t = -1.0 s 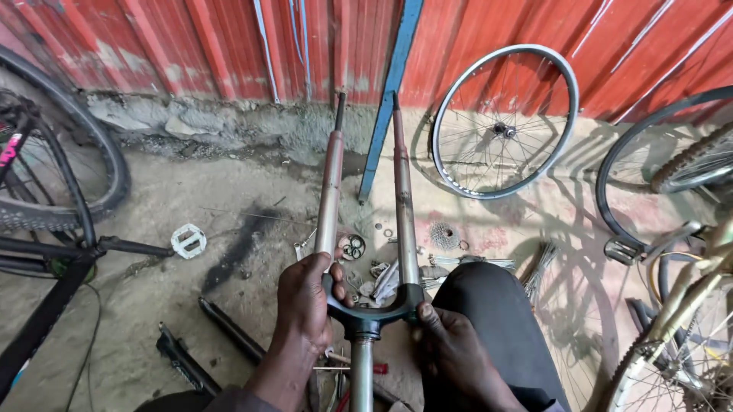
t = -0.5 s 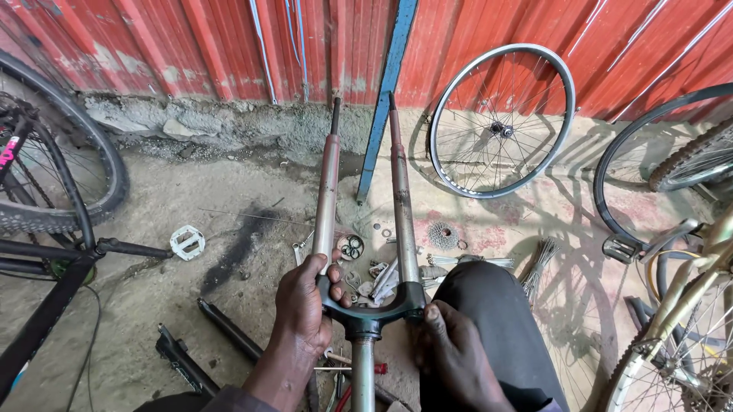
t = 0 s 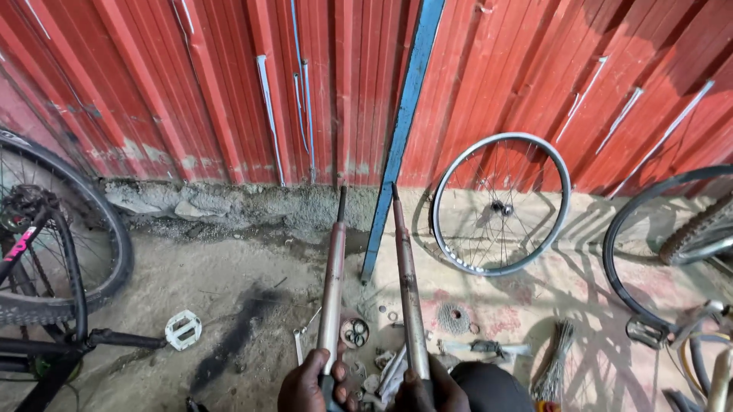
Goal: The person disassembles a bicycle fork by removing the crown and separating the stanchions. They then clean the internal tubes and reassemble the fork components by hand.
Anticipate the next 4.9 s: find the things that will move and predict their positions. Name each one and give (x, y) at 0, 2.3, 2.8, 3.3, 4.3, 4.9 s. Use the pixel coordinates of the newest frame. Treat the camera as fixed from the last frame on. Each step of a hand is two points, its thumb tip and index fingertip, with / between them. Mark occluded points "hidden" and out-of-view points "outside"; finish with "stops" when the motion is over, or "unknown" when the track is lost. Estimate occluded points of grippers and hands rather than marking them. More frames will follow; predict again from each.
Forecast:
bicycle fork with black crown and silver stanchions: (413, 332) (407, 336) (411, 360) (409, 341) (414, 346) (413, 347)
small beige rubber bumper: (344, 182) (335, 200) (338, 230) (339, 201) (340, 207) (340, 195)
left hand: (322, 354)/(343, 347) (328, 369)/(344, 357) (328, 382)/(342, 378) (330, 385)/(345, 375) (330, 365)/(342, 360) (329, 368)/(345, 363)
right hand: (414, 382)/(423, 355) (436, 369)/(400, 383) unknown

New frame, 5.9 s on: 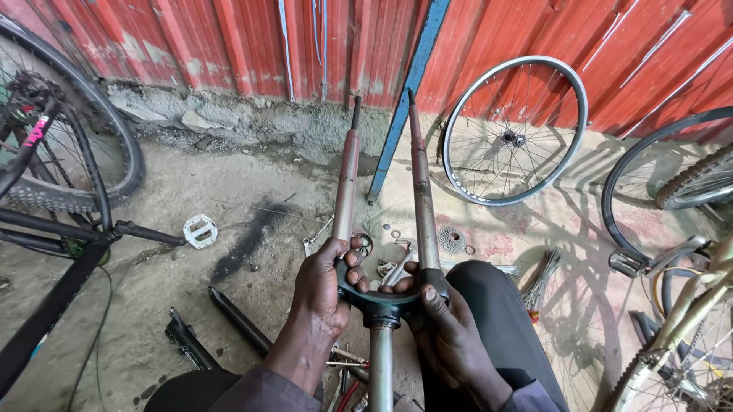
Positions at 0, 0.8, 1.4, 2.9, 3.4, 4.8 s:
bicycle fork with black crown and silver stanchions: (426, 231) (421, 234) (419, 232) (315, 191) (273, 182) (277, 230)
small beige rubber bumper: (359, 93) (354, 92) (355, 98) hidden (116, 92) (164, 206)
left hand: (343, 243)/(355, 241) (334, 250)/(348, 244) (329, 253)/(344, 246) (239, 237)/(250, 258) (205, 224)/(218, 241) (224, 237)/(213, 249)
right hand: (427, 293)/(410, 268) (453, 291)/(420, 285) (445, 303)/(422, 292) (305, 235)/(318, 252) (257, 235)/(275, 230) (275, 261)/(278, 256)

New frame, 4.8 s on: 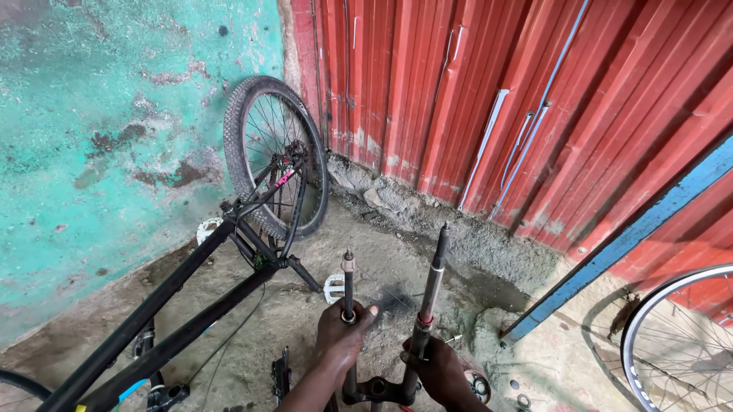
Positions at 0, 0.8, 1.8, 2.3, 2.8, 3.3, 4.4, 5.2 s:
bicycle fork with black crown and silver stanchions: (421, 332) (417, 315) (423, 301) (419, 306) (419, 304) (415, 308) (418, 311) (418, 317)
small beige rubber bumper: (348, 264) (353, 228) (371, 220) hidden hidden hidden (350, 228) (347, 238)
left hand: (378, 314)/(365, 320) (357, 242)/(363, 234) (371, 224)/(373, 215) (363, 216)/(366, 230) (361, 219)/(378, 214) (359, 222)/(368, 229) (363, 239)/(362, 213) (363, 236)/(367, 248)
right hand: (405, 358)/(408, 353) (408, 329)/(412, 330) (415, 311)/(421, 311) (408, 315)/(418, 310) (406, 316)/(421, 310) (402, 320)/(416, 312) (408, 324)/(420, 317) (402, 323)/(412, 326)

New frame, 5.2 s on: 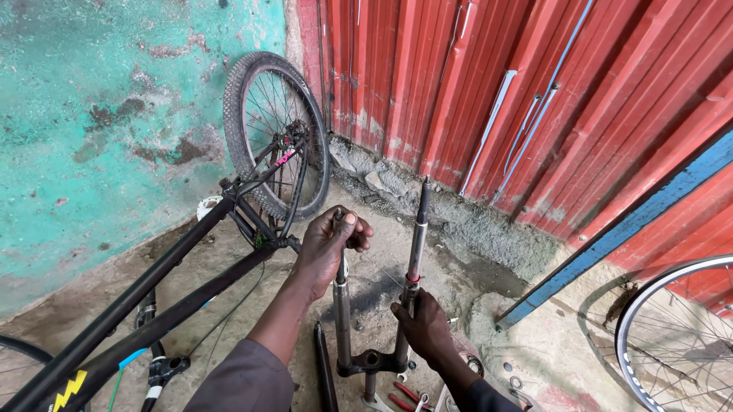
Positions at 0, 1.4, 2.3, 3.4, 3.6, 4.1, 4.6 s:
bicycle fork with black crown and silver stanchions: (409, 300) (407, 309) (413, 315) (414, 340) (421, 358) (434, 319) (427, 351)
small beige rubber bumper: (338, 220) (343, 221) (353, 238) hidden hidden hidden (380, 273)
left hand: (354, 218)/(358, 230) (350, 303)/(352, 286) (357, 320)/(345, 293) (426, 335)/(421, 315) (430, 326)/(425, 310) (419, 306)/(413, 295) (409, 284)/(398, 284)
right hand: (394, 306)/(404, 310) (410, 324)/(410, 306) (387, 341)/(396, 327) (399, 241)/(381, 255) (383, 237)/(367, 258) (372, 235)/(360, 259) (525, 263)/(520, 247)

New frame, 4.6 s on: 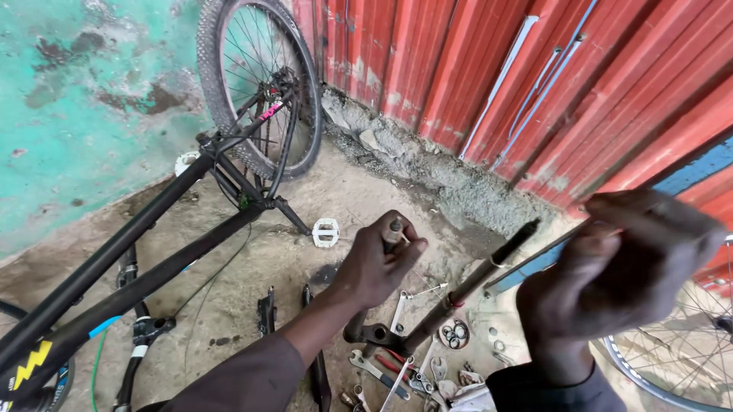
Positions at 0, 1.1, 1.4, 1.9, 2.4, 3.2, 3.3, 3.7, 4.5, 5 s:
bicycle fork with black crown and silver stanchions: (441, 314) (450, 300) (454, 300) (446, 298) (447, 301) (445, 302) (444, 297) (450, 291) (439, 277) (427, 278)
small beige rubber bumper: (393, 232) hidden hidden hidden (389, 225) (391, 216) (393, 205) (403, 193) (448, 205) (444, 205)
left hand: (424, 245)/(411, 244) (418, 213)/(412, 206) (417, 205)/(411, 231) (408, 193)/(408, 229) (425, 228)/(402, 249) (423, 208)/(409, 225) (420, 205)/(405, 214) (411, 201)/(418, 192) (443, 235)/(446, 247) (438, 228)/(443, 242)
right hand: (589, 226)/(576, 208) (548, 194)/(503, 226) (530, 190)/(494, 222) (533, 179)/(488, 202) (527, 192)/(484, 220) (517, 187)/(485, 207) (517, 186)/(483, 197) (527, 184)/(484, 197) (454, 210)/(445, 199) (451, 210)/(437, 200)

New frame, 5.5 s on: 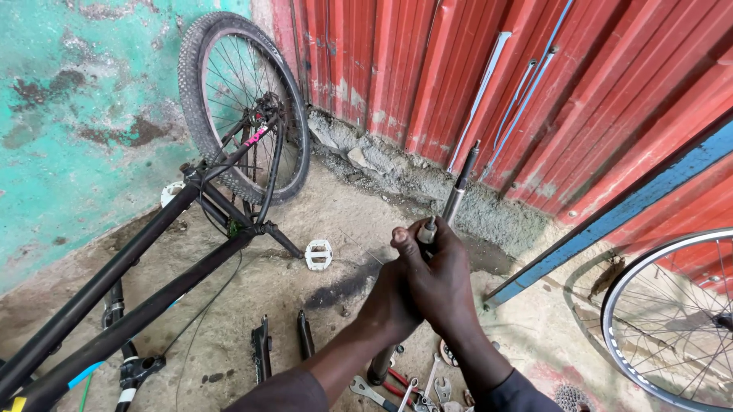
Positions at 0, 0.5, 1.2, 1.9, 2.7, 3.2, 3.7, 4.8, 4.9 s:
bicycle fork with black crown and silver stanchions: (403, 315) (413, 305) (388, 320) (368, 320) (348, 306) (360, 286) (361, 288) (392, 312) (398, 309)
small beige rubber bumper: (427, 232) (434, 237) (393, 248) (368, 251) hidden hidden hidden (465, 220) (471, 218)
left hand: (429, 262)/(438, 270) (448, 290)/(449, 275) (424, 251)/(410, 262) (416, 270)/(389, 296) (282, 80)/(290, 117) (330, 211)/(322, 221) (386, 237)/(392, 231) (410, 245)/(416, 245) (414, 247)/(422, 249)
right hand: (397, 232)/(398, 243) (407, 218)/(408, 275) (415, 274)/(389, 271) (367, 290)/(378, 274) (343, 289)/(341, 309) (380, 252)/(362, 261) (372, 280)/(367, 257) (462, 228)/(467, 221) (468, 227)/(471, 219)

